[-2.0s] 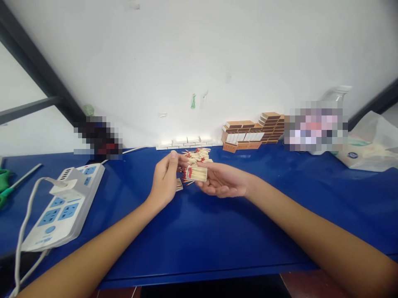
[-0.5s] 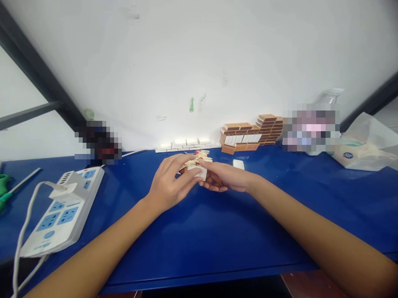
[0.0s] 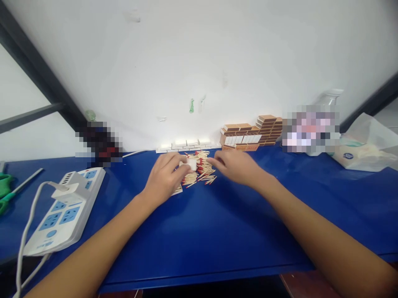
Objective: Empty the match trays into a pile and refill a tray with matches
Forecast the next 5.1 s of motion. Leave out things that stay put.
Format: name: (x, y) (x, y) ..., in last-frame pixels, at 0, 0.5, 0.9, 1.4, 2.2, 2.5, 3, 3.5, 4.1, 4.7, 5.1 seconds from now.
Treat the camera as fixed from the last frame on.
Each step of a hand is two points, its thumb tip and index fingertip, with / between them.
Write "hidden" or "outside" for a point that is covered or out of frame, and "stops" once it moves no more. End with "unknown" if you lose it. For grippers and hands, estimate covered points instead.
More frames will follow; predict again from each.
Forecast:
white match tray: (235, 165) (233, 165) (232, 165) (232, 164) (196, 138) stops
white match tray: (192, 165) (165, 145) (169, 142) stops
white match tray: (177, 190) (177, 190) (177, 190) (177, 190) (177, 190) (177, 190) (177, 190) (183, 188) (199, 179) (196, 187) (196, 196)
left hand: (189, 170)/(190, 171) (167, 143)/(166, 146) (171, 144)/(170, 146) (166, 145)/(165, 147) (166, 162)/(167, 164) (166, 162)/(167, 164) (169, 162)/(166, 168) (174, 165)/(171, 173) (196, 186)/(195, 173) (195, 195)/(191, 186) (195, 207)/(190, 197)
right hand: (207, 160)/(220, 167) (234, 172)/(236, 171) (240, 172)/(237, 173) (241, 169)/(239, 171) (196, 139)/(193, 136) (199, 137)/(199, 139) (187, 163)/(184, 161) (186, 194)/(185, 186) (203, 186)/(201, 177) (204, 195)/(200, 185) (207, 203)/(203, 192)

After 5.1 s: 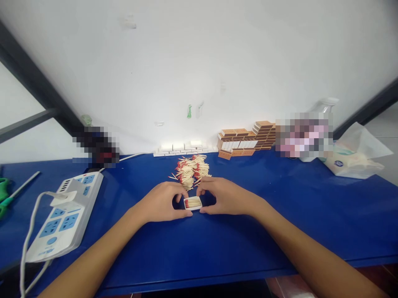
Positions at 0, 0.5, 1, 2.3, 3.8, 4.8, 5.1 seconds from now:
white match tray: (193, 203) (193, 204) (193, 204) (187, 190) (187, 189) (189, 185) (188, 185)
left hand: (192, 215)/(187, 204) (193, 207)/(191, 193) (190, 198)/(189, 187) (185, 197)/(188, 182) (185, 194)/(190, 176) (185, 193)/(187, 176) (185, 191)/(187, 180)
right hand: (203, 211)/(200, 200) (204, 212)/(202, 201) (203, 211)/(201, 200) (194, 189)/(198, 193) (194, 194)/(187, 182) (195, 183)/(190, 183) (194, 182)/(190, 183)

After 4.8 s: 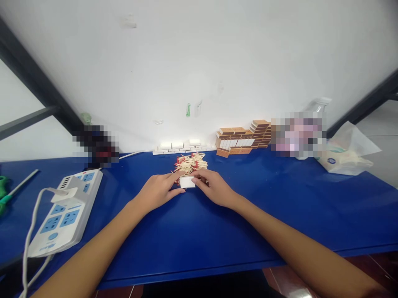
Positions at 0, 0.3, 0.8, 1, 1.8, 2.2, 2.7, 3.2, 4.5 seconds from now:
white match tray: (187, 182) (187, 182) (186, 181) (184, 179) (174, 161) (172, 144) (179, 140) (177, 141) (181, 142)
left hand: (184, 190)/(186, 173) (184, 188)/(186, 177) (182, 187)/(184, 177) (181, 185)/(181, 175) (174, 164)/(173, 163) (172, 137)/(169, 149) (177, 139)/(174, 138) (179, 140)/(172, 139) (183, 144)/(183, 145)
right hand: (193, 179)/(189, 180) (193, 178)/(188, 180) (194, 180)/(188, 174) (195, 179)/(191, 171) (185, 190)/(187, 191) (185, 189)/(188, 190) (186, 193)/(189, 193) (190, 189)/(194, 191) (191, 193)/(195, 194)

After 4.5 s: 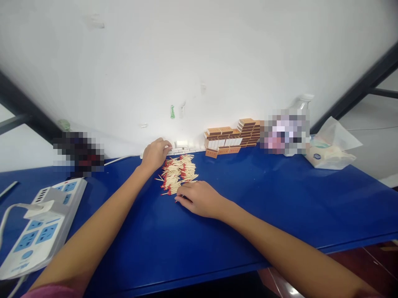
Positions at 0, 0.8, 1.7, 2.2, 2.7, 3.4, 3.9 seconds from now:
left hand: (170, 147)/(171, 149) (161, 150)/(154, 146) (170, 161)/(166, 159) (179, 190)/(179, 190) (180, 192)/(175, 194) stops
right hand: (177, 198)/(182, 199) (177, 199)/(182, 200) (184, 208)/(184, 200) (180, 194)/(180, 195) (184, 193)/(183, 194) (183, 189)/(184, 191) (187, 175)/(190, 180)

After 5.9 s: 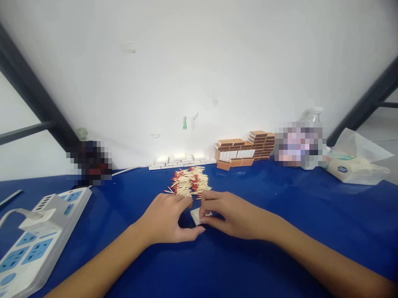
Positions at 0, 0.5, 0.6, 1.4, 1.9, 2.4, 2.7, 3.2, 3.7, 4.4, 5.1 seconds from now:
white match tray: (198, 216) (202, 217) (202, 217) (201, 209) (203, 210) (204, 210) (204, 209) (204, 208) (201, 204) stops
left hand: (200, 228)/(187, 214) (200, 231)/(191, 218) (200, 231)/(191, 219) (199, 218)/(192, 209) (199, 218)/(193, 207) (199, 219)/(194, 208) (198, 218)/(194, 207) (198, 217)/(193, 207) (196, 213)/(191, 203) stops
right hand: (204, 220)/(204, 223) (213, 191)/(214, 193) (215, 192)/(215, 194) (208, 206)/(209, 209) (207, 200)/(206, 202) (209, 199)/(211, 201) (209, 197)/(212, 201) (211, 197)/(215, 200) (212, 192)/(214, 194) (207, 195)/(205, 197) (204, 207)/(201, 212)

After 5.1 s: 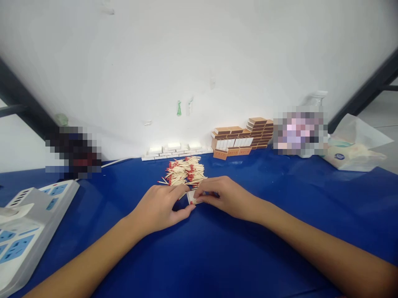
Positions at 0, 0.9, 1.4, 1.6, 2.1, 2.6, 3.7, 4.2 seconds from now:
right hand: (199, 198)/(195, 202) (207, 182)/(206, 185) (206, 185)/(209, 187) (208, 185)/(210, 187) (209, 181)/(210, 185) (210, 183)/(211, 184) (204, 191)/(206, 195) (206, 188)/(207, 191)

